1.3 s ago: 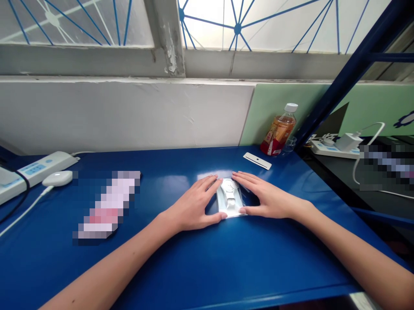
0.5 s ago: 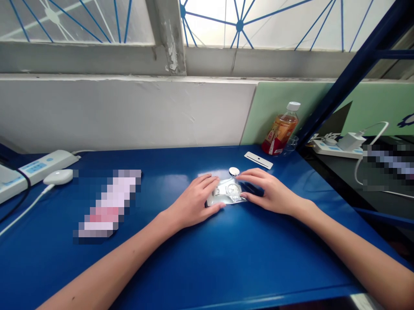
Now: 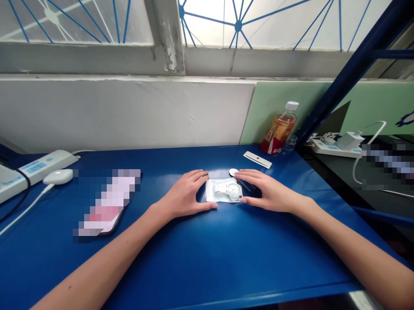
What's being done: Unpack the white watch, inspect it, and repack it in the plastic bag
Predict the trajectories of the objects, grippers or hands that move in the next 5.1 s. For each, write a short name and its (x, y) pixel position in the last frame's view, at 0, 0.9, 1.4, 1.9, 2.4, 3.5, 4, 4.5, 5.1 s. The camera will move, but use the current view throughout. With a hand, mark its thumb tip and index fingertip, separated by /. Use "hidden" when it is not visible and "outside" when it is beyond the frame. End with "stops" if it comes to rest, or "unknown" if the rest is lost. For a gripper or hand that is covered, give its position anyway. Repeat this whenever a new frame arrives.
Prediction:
left hand: (217, 209)/(212, 177) (218, 207)/(212, 177) (217, 204)/(215, 177) (216, 201)/(218, 182) (212, 190)/(217, 180) (221, 206)/(226, 183) (225, 206)/(224, 183) (225, 206)/(224, 184) (214, 199)/(215, 183)
right hand: (242, 201)/(233, 175) (242, 202)/(234, 174) (242, 202)/(233, 174) (244, 202)/(231, 178) (245, 192)/(233, 184) (238, 203)/(229, 181) (239, 197)/(228, 182) (249, 195)/(226, 183) (242, 192)/(235, 189)

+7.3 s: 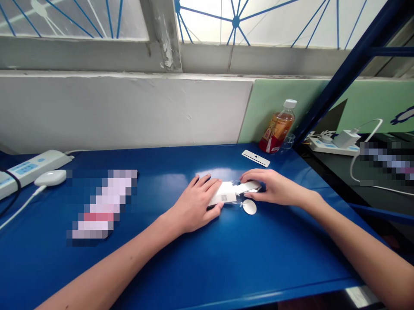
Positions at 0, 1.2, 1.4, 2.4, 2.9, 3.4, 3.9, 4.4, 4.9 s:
white wristwatch: (251, 186) (273, 167) (269, 171) (237, 164) (234, 166) (233, 163) (227, 167) stops
clear plastic bag with white card and round tag: (224, 194) (224, 195) (223, 196) (205, 195) stops
left hand: (221, 204)/(223, 184) (221, 206)/(223, 184) (221, 207)/(223, 184) (239, 187)/(246, 194) (242, 186)/(252, 195) (238, 183)/(249, 192) (230, 191)/(244, 198) (232, 193)/(246, 202) (231, 193)/(247, 200)
right hand: (247, 196)/(242, 186) (272, 153)/(259, 149) (266, 161)/(251, 154) (238, 146)/(221, 140) (236, 152)/(216, 157) (239, 148)/(216, 155) (231, 156)/(211, 162) (234, 154)/(209, 164) (233, 162)/(209, 164)

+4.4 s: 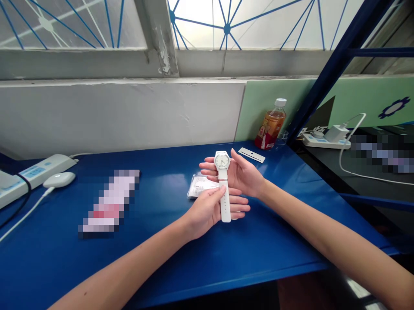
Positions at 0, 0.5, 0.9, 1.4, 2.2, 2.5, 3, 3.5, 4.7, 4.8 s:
white wristwatch: (222, 164) (222, 164) (227, 161) (224, 165) (223, 160) (223, 161) (224, 160) (225, 159) (233, 152) (238, 147)
left hand: (228, 186)/(242, 194) (228, 186)/(242, 192) (229, 182)/(238, 191) (237, 193)/(248, 198) (233, 190)/(242, 191) (236, 198)/(245, 194) (232, 195)/(242, 192) (232, 195)/(243, 191) (221, 179)/(240, 188) (206, 168)/(237, 181)
right hand: (229, 151)/(206, 160) (228, 158)/(206, 160) (228, 152)/(218, 153) (221, 165)/(207, 160) (234, 146)/(209, 154) (235, 147)/(209, 155) (240, 142)/(212, 153) (242, 141)/(212, 153) (240, 143)/(224, 145) (244, 139)/(236, 141)

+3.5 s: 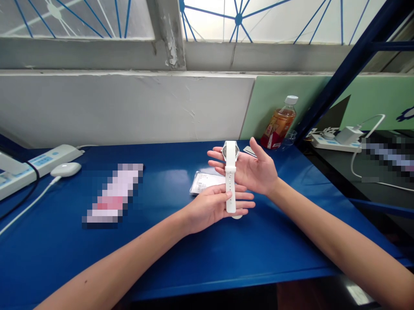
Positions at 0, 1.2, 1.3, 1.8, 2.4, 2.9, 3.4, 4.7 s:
white wristwatch: (230, 156) (239, 149) (245, 144) (239, 165) (230, 175) (234, 177) (236, 173) (219, 156)
left hand: (236, 193)/(247, 190) (226, 176)/(245, 187) (210, 164)/(242, 179) (231, 180)/(241, 177) (233, 189)/(241, 186) (244, 196)/(248, 202) (239, 185)/(245, 191) (222, 173)/(225, 174)
right hand: (249, 138)/(218, 149) (247, 140)/(231, 141) (251, 136)/(243, 138) (239, 148)/(227, 154) (226, 156)/(215, 155) (227, 163)/(214, 154) (246, 138)/(219, 146) (235, 146)/(226, 150)

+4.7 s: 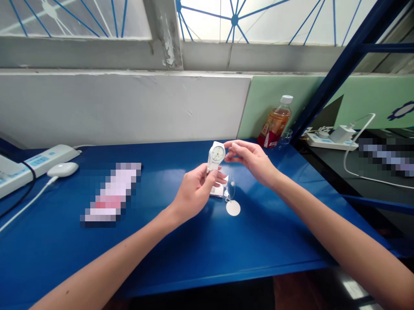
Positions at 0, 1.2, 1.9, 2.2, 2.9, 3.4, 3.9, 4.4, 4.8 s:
white wristwatch: (217, 155) (237, 175) (234, 177) (231, 179) (226, 180) hidden hidden hidden hidden
left hand: (220, 171)/(223, 172) (217, 191)/(215, 172) (217, 191)/(216, 174) (218, 192)/(217, 174) stops
right hand: (232, 145)/(223, 149) (242, 172)/(238, 173) (239, 175)/(236, 172) (237, 175)/(237, 172) (233, 183)/(227, 181) (236, 186)/(225, 177) (230, 196)/(228, 164) (237, 178)/(233, 165) (231, 185)/(223, 175)

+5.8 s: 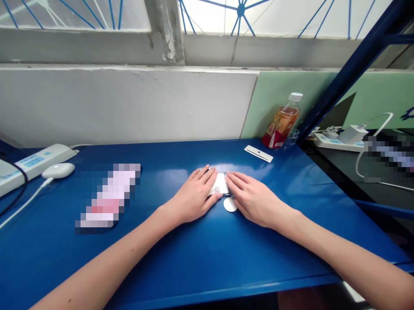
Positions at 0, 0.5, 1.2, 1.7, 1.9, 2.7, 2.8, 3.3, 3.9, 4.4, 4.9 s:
white wristwatch: hidden hidden hidden hidden (236, 169) (223, 180) stops
clear plastic bag with white card and round tag: (219, 184) (219, 183) (217, 183) (220, 180) (233, 175) (225, 189) stops
left hand: (221, 195)/(220, 174) (221, 194)/(220, 174) (221, 193)/(219, 174) (217, 192)/(221, 170) (206, 183)/(213, 164) (223, 211)/(221, 171) (222, 208)/(219, 171) (218, 209)/(215, 169) (218, 211)/(217, 170) (219, 208)/(215, 168) (218, 208)/(214, 168)
right hand: (234, 196)/(225, 179) (230, 199)/(222, 188) (237, 177)/(224, 173) (237, 175)/(232, 174) (246, 160)/(243, 163) (231, 175)/(226, 167) (231, 187)/(224, 168) (236, 208)/(226, 168) (237, 208)/(227, 167) (238, 207)/(228, 165) (238, 207)/(229, 164)

